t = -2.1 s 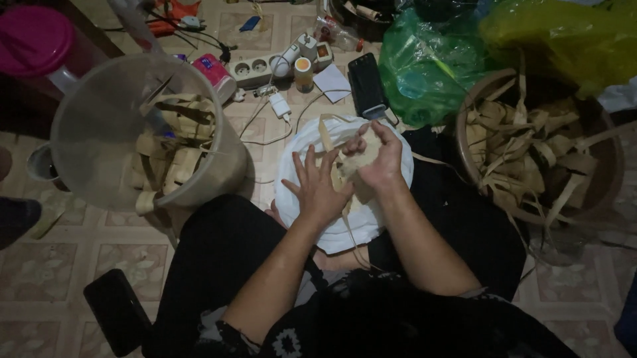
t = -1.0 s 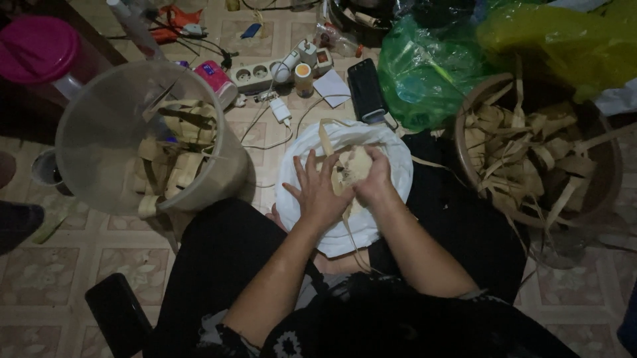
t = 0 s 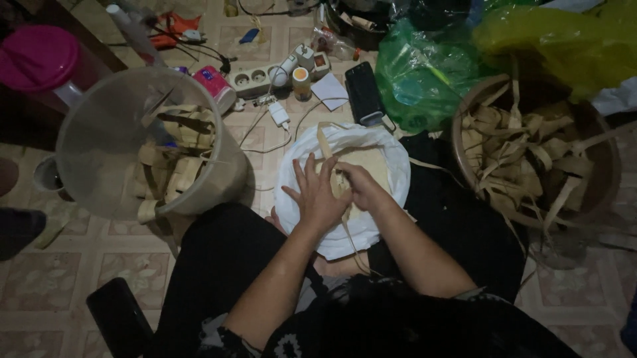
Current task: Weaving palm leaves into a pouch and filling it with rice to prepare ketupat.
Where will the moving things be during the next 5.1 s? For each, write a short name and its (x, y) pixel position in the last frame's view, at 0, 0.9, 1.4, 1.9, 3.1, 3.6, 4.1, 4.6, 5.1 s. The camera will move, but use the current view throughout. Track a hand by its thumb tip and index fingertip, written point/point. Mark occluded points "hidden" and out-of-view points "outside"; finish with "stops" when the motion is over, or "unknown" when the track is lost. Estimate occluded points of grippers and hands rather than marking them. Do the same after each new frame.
right hand: (329, 163)/(324, 168) (359, 136)/(350, 141) (338, 151)/(340, 156) (364, 133)/(354, 149) (363, 136)/(358, 145) (365, 134)/(361, 139) (334, 152)/(342, 160) (369, 129)/(359, 145) (357, 135)/(344, 142)

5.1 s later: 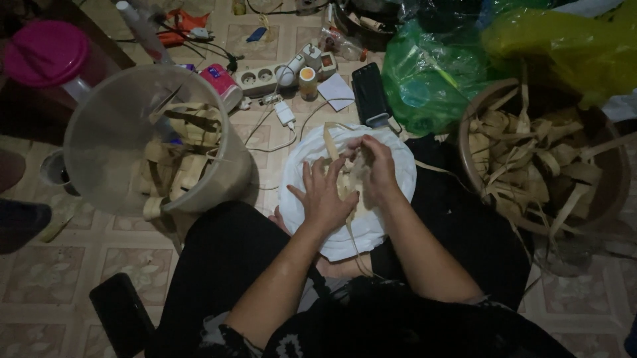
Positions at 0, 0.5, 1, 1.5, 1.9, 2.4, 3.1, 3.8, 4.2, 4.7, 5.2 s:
right hand: (363, 137)/(350, 144) (350, 162)/(347, 164) (372, 133)/(363, 152) (370, 136)/(355, 148) (337, 169)/(330, 175) (370, 138)/(364, 145) (364, 144)/(354, 143) (364, 150)/(357, 159) (360, 141)/(355, 155) (346, 156)/(339, 159) (361, 155)/(353, 163)

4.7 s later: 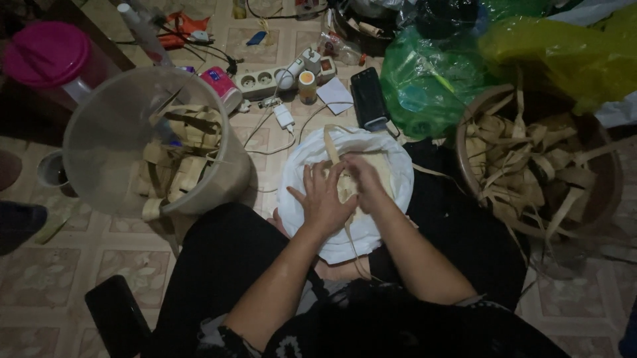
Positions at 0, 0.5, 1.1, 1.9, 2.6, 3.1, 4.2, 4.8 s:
right hand: (345, 158)/(339, 160) (361, 156)/(352, 165) (363, 146)/(354, 158) (351, 158)/(340, 165) (364, 142)/(357, 154) (341, 163)/(331, 172) (366, 145)/(362, 146) (346, 167)/(336, 170)

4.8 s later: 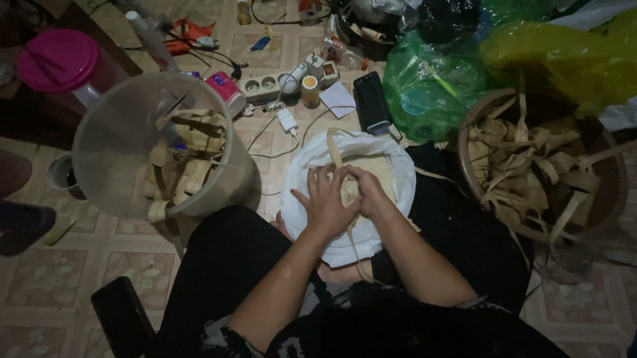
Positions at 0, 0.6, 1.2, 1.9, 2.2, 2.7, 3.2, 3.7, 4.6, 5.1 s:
right hand: (348, 170)/(339, 173) (374, 145)/(367, 150) (335, 155)/(332, 158) (374, 150)/(369, 153) (371, 148)/(364, 151) (337, 163)/(341, 173) (378, 148)/(376, 152) (355, 155)/(351, 158) (369, 153)/(369, 156) (344, 166)/(342, 173)

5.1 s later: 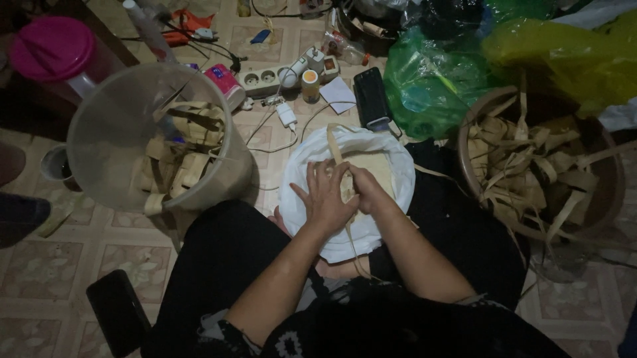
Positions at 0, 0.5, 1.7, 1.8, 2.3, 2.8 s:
right hand: (343, 162)/(341, 169) (374, 141)/(369, 147) (372, 142)/(366, 147) (366, 145)/(357, 149) (342, 154)/(338, 159) (380, 149)/(377, 148)

